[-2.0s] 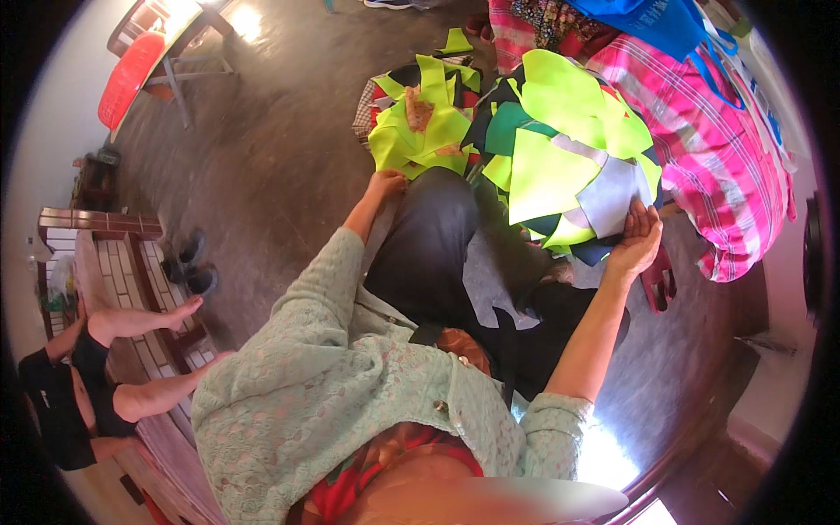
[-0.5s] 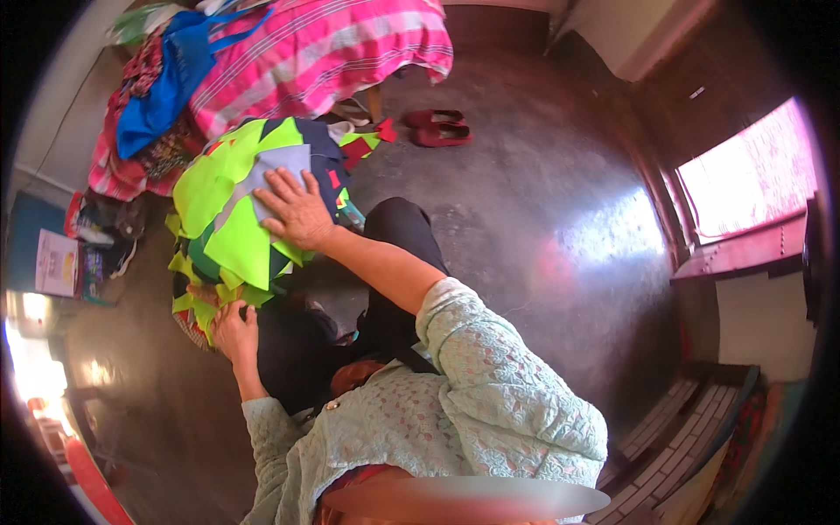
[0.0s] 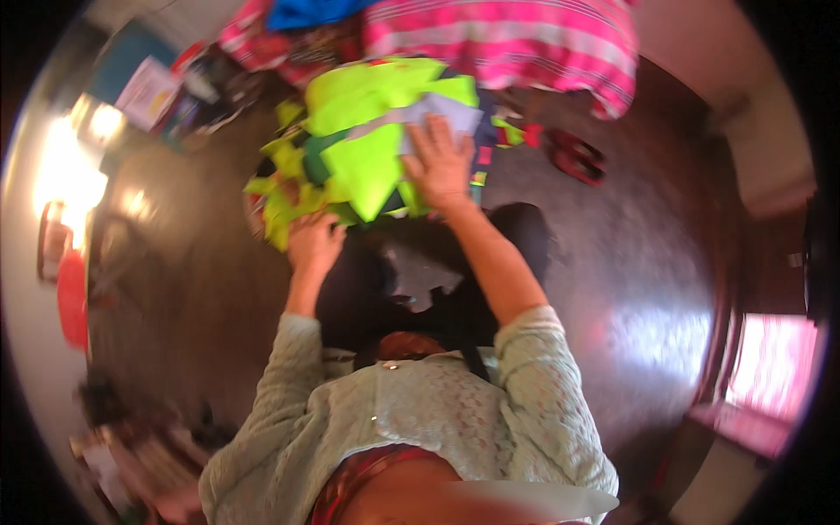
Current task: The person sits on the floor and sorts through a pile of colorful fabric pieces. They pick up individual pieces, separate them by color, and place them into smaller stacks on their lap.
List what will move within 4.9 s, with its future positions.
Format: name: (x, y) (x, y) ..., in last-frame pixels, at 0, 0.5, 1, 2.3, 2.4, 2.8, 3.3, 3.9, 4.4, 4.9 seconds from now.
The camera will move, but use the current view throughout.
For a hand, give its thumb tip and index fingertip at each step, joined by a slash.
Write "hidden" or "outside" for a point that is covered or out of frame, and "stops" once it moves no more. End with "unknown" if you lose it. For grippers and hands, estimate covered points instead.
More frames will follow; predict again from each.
left hand: (341, 229)/(334, 222) (333, 185)/(323, 177) (367, 125)/(353, 109) (353, 93)/(340, 101) (348, 89)/(336, 96) (380, 140)/(359, 115) (325, 98)/(322, 94) (381, 141)/(363, 118) (364, 127)/(352, 118) (331, 113)/(327, 94)

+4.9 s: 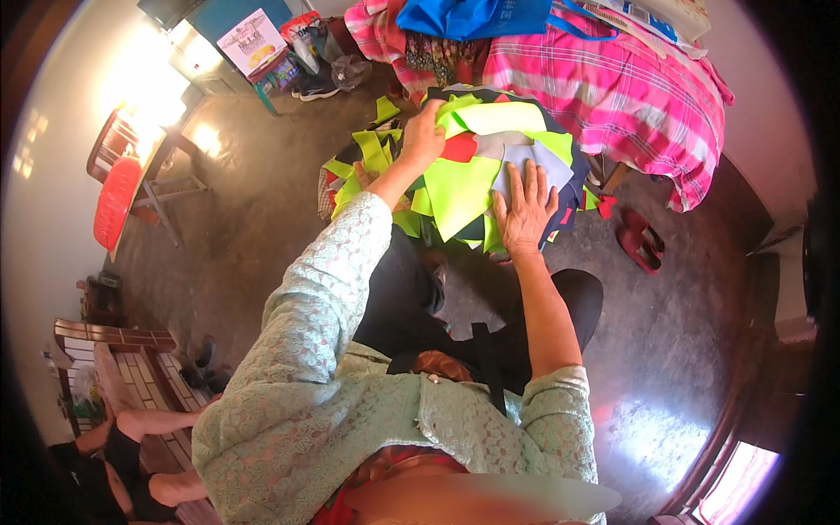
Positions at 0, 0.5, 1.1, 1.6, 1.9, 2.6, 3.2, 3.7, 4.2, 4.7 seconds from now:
bunch of neon yellow and red fabric scraps: (475, 119) (475, 142) (480, 147) (445, 101) (356, 123) (292, 194) (366, 199) stops
bunch of pale blue-grey fabric scraps: (534, 165) (534, 165) (534, 165) (534, 165) (534, 165) (534, 165) (534, 165) (534, 165) (535, 162) (556, 172)
left hand: (440, 126)/(442, 107) (455, 164)/(464, 142) (447, 158)/(464, 145) (424, 94)/(424, 91) (335, 100)/(339, 99) (284, 182)/(283, 184) (388, 192)/(372, 174) (458, 155)/(446, 142) (460, 152)/(450, 148) (473, 167)/(466, 169)
right hand: (496, 194)/(514, 166) (496, 194)/(514, 166) (496, 194)/(515, 168) (497, 195)/(513, 166) (499, 193)/(515, 164) (503, 194)/(520, 167) (501, 198)/(519, 170) (496, 196)/(514, 168) (506, 192)/(517, 172) (569, 177)/(556, 176)

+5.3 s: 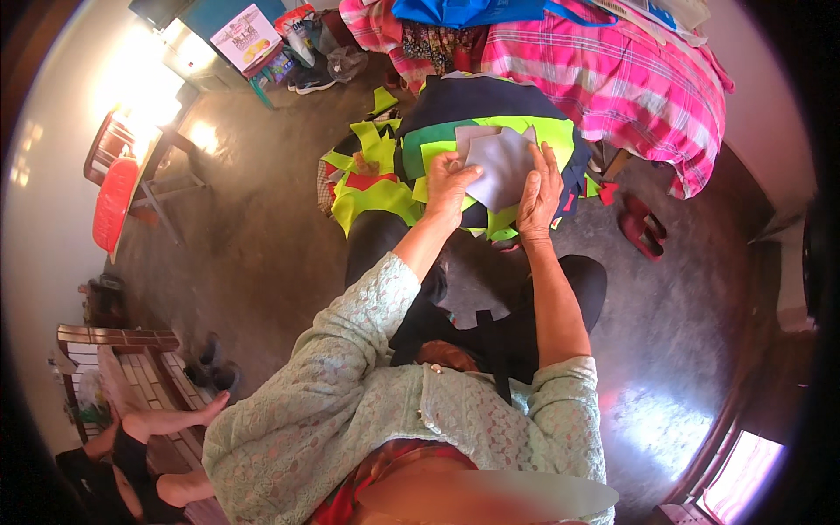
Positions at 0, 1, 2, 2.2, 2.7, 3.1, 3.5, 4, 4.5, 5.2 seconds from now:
bunch of pale blue-grey fabric scraps: (499, 168) (463, 189) (372, 194) (333, 191) (319, 169) (373, 159) stops
bunch of navy and green fabric pieces: (472, 105) (472, 105) (472, 105) (472, 105) (472, 105) (472, 105) (472, 105) (472, 106) (464, 132) (457, 133)
left hand: (478, 166)/(460, 153) (450, 204)/(442, 205) (351, 186)/(359, 164) (303, 183)/(309, 169) (306, 162)/(302, 159) (357, 172)/(349, 173) (430, 140)/(413, 112) (437, 132)/(430, 124) (456, 185)/(454, 171) (420, 154)/(408, 162)
right hand: (530, 172)/(531, 148) (526, 169)/(529, 152) (522, 169)/(528, 152) (518, 172)/(528, 152) (513, 176)/(528, 153) (509, 183)/(531, 158) (502, 180)/(526, 154) unknown

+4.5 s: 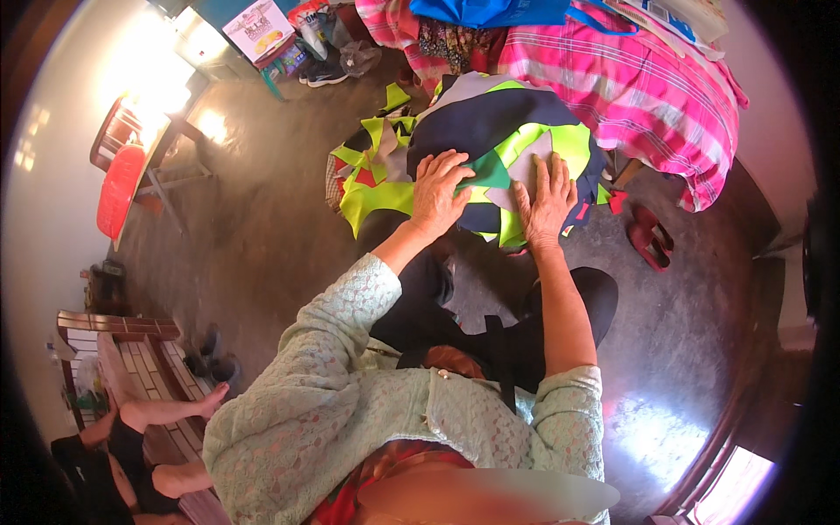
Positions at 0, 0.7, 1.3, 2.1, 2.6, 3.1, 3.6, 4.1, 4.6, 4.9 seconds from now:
bunch of navy and green fabric pieces: (480, 134) (472, 134) (473, 133) (476, 144) (480, 146) (347, 124) (331, 163) (386, 162) stops
left hand: (470, 187)/(469, 173) (434, 153)/(421, 160) (424, 140)/(409, 150) (441, 176)/(425, 186) (440, 169)/(441, 160) (290, 124)/(297, 110) (308, 138)/(304, 135) (351, 182)/(349, 183) (411, 230)/(404, 213) (410, 230)/(406, 212)

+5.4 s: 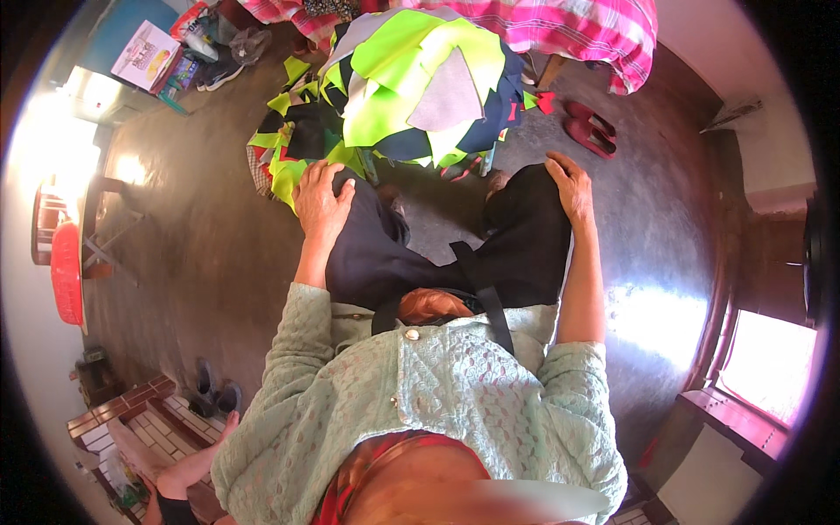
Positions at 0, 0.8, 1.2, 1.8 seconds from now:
left hand: (349, 183)/(338, 166) (381, 181)/(375, 158) (408, 179)/(399, 157) (372, 126)/(363, 114)
right hand: (551, 161)/(552, 153) (547, 161)/(547, 158) (556, 163)/(554, 161) (420, 107)/(417, 86)

